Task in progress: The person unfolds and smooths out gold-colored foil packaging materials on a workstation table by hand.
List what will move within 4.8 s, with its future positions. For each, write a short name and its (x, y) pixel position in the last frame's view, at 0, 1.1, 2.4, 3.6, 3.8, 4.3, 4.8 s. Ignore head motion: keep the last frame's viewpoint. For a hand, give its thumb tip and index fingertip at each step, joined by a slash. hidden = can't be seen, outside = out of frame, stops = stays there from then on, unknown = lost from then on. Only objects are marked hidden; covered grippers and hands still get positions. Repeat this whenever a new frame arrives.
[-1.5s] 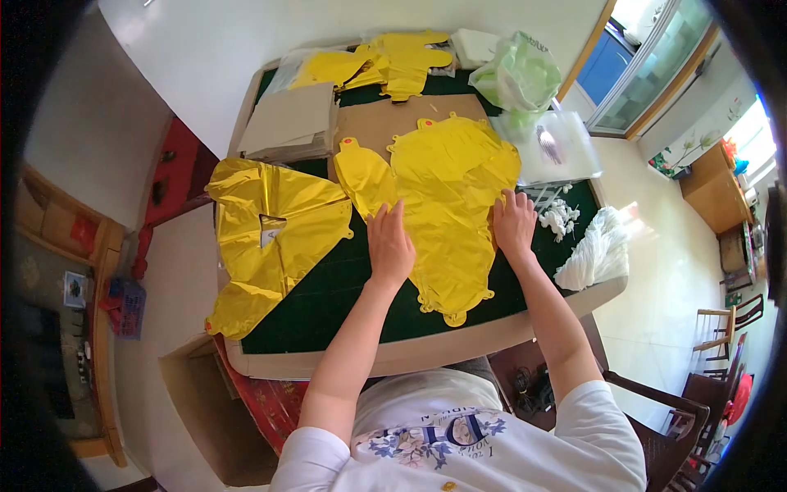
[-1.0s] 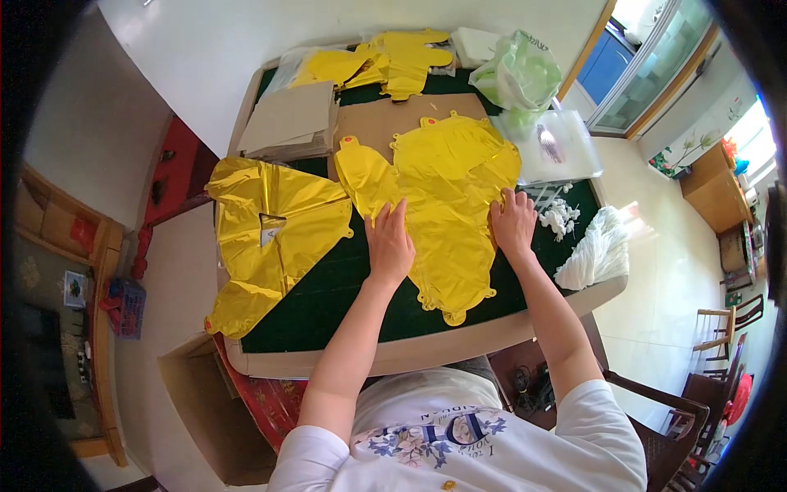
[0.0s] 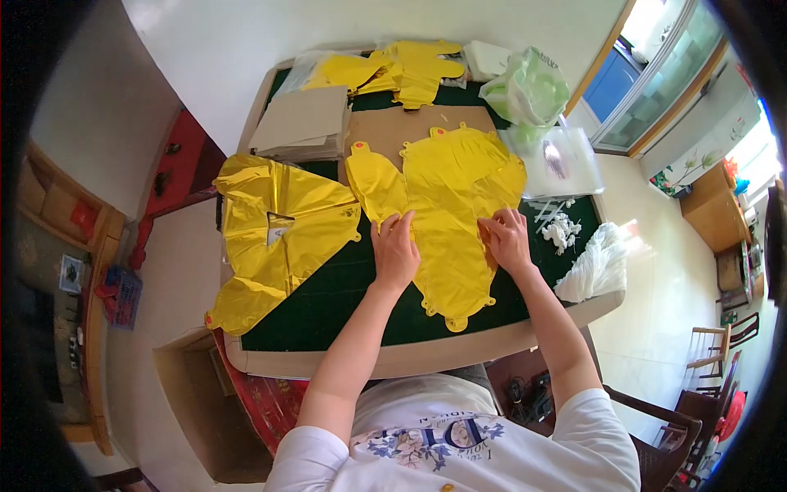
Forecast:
left hand: (409, 240)/(411, 213) (451, 256)/(454, 235) (456, 267)/(458, 246) stops
right hand: (494, 230)/(484, 222) (496, 225)/(490, 219) (501, 208)/(513, 194) (517, 179)/(522, 175) (521, 167)/(525, 167) (527, 167)/(533, 165) (508, 181)/(517, 177)

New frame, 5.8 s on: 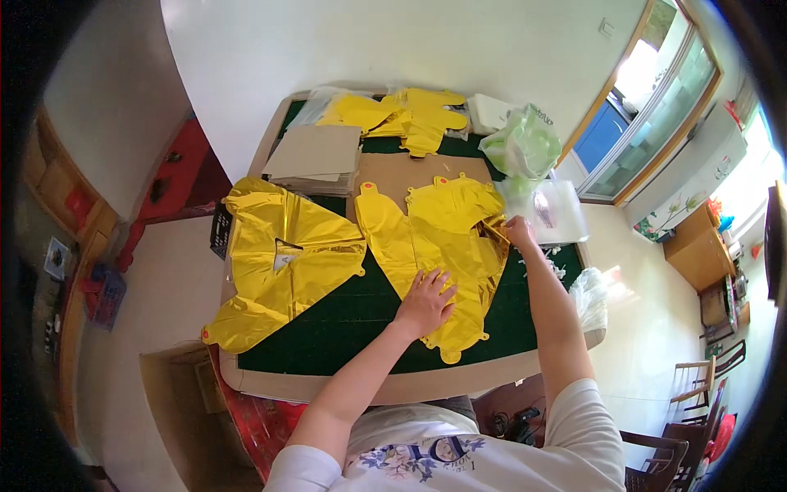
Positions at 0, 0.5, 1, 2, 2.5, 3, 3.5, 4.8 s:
right hand: (501, 227)/(509, 226) (521, 211)/(528, 205) (521, 216)/(527, 203) (482, 276)/(479, 262) (474, 278)/(465, 261) (473, 278)/(465, 262) (481, 274)/(469, 261) (499, 195)/(507, 194)

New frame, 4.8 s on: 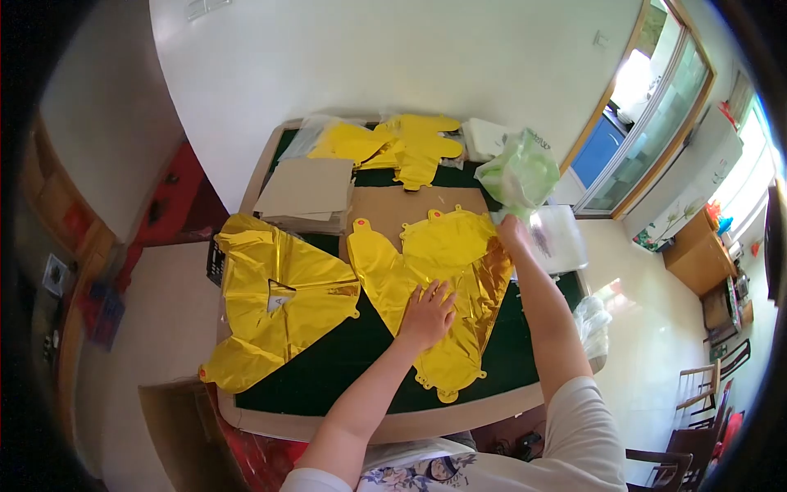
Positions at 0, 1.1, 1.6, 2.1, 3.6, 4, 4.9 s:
right hand: (496, 227)/(504, 225) (485, 224)/(481, 224) (467, 251)/(459, 241) (457, 257)/(449, 243) (493, 229)/(498, 228) (483, 240)/(476, 234) (469, 239)/(470, 230)

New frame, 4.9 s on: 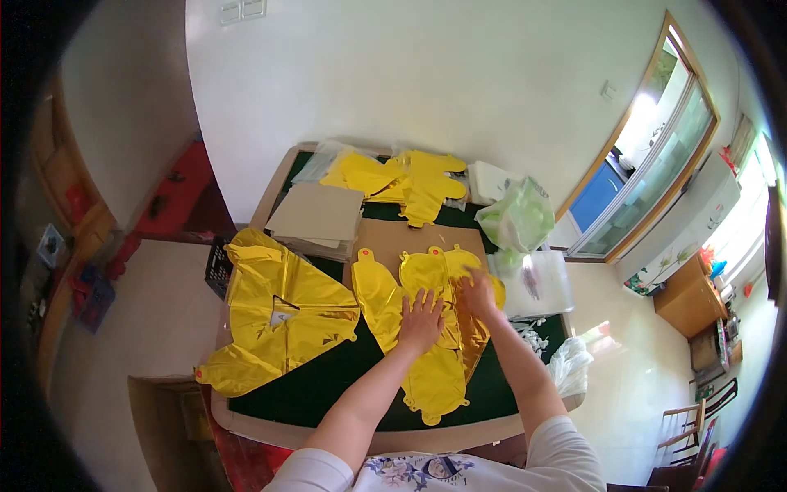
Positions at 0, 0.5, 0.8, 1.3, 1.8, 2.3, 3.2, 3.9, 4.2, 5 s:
right hand: (464, 278)/(466, 270) (469, 264)/(481, 260) (477, 256)/(473, 254) (453, 294)/(446, 280) (450, 299)/(446, 287) (447, 287)/(442, 273) (448, 280)/(442, 267) (464, 327)/(454, 315) (505, 294)/(511, 291) (465, 325)/(459, 310)

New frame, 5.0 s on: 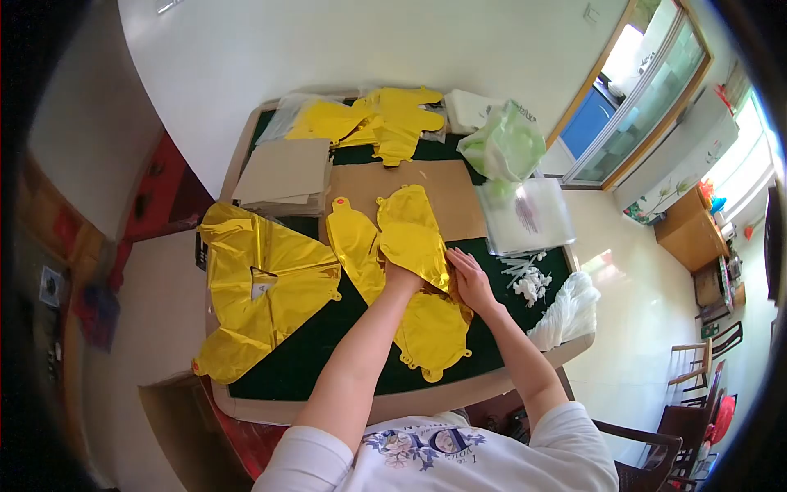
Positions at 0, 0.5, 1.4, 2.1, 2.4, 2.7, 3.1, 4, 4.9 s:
left hand: (436, 255)/(425, 230) (433, 254)/(423, 232) (432, 255)/(420, 231) (410, 226)/(417, 209) (436, 256)/(436, 238) (436, 256)/(437, 237) (435, 256)/(437, 237) (435, 254)/(431, 230) (355, 272)/(346, 260)
right hand: (458, 268)/(449, 252) (456, 257)/(448, 241) (450, 269)/(440, 252) (449, 271)/(439, 254) (448, 271)/(440, 254) (452, 291)/(445, 269) (463, 322)/(455, 302) (440, 257)/(438, 235) (438, 264)/(433, 243)

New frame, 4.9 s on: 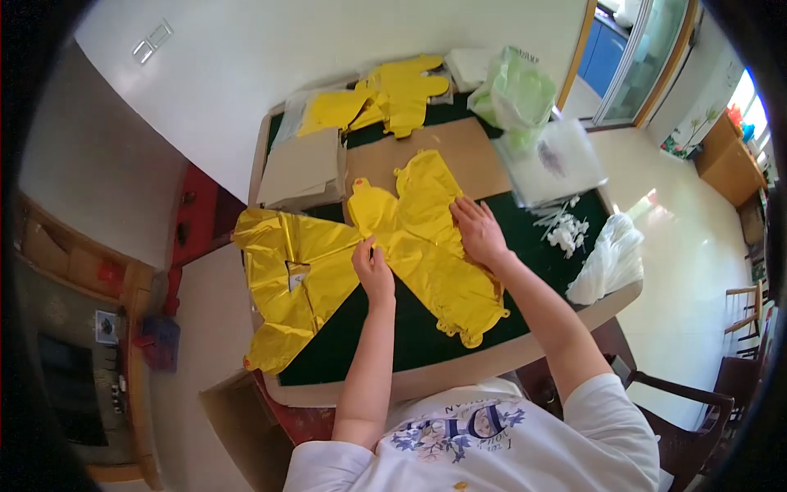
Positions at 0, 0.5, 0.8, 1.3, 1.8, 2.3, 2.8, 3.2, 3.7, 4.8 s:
left hand: (381, 248)/(372, 238) (367, 212)/(347, 199) (402, 206)/(382, 195) (416, 202)/(400, 204) (416, 194)/(391, 196) (424, 184)/(407, 186) (432, 222)/(423, 203) (441, 215)/(430, 194) (440, 220)/(433, 198) (447, 214)/(445, 210)

